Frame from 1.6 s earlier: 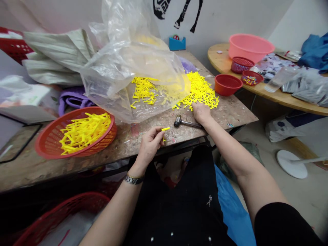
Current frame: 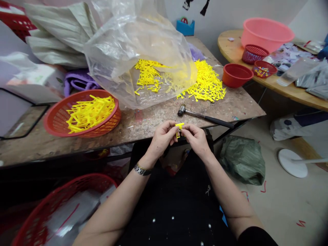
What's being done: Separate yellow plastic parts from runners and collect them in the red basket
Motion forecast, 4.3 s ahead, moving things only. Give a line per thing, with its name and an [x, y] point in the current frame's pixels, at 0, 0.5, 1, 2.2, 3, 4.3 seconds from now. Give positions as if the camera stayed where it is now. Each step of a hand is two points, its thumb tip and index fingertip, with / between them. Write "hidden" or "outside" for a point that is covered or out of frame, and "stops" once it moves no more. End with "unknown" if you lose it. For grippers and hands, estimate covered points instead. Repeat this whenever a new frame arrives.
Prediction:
yellow plastic part with sleeve: [179, 126] [178, 129] [177, 128] [183, 131] [185, 127] [167, 110]
small yellow plastic stick part: [182, 129] [181, 131] [187, 127] [187, 131] [191, 129] [169, 114]
left hand: [181, 127]/[179, 128] [182, 129]/[179, 131] [181, 128]/[180, 127] [180, 132]/[183, 135] [183, 131]/[184, 133] [162, 114]/[164, 116]
right hand: [182, 130]/[181, 133] [182, 132]/[180, 135] [189, 130]/[184, 129] [188, 134]/[182, 132] [191, 132]/[189, 123] [203, 119]/[202, 117]

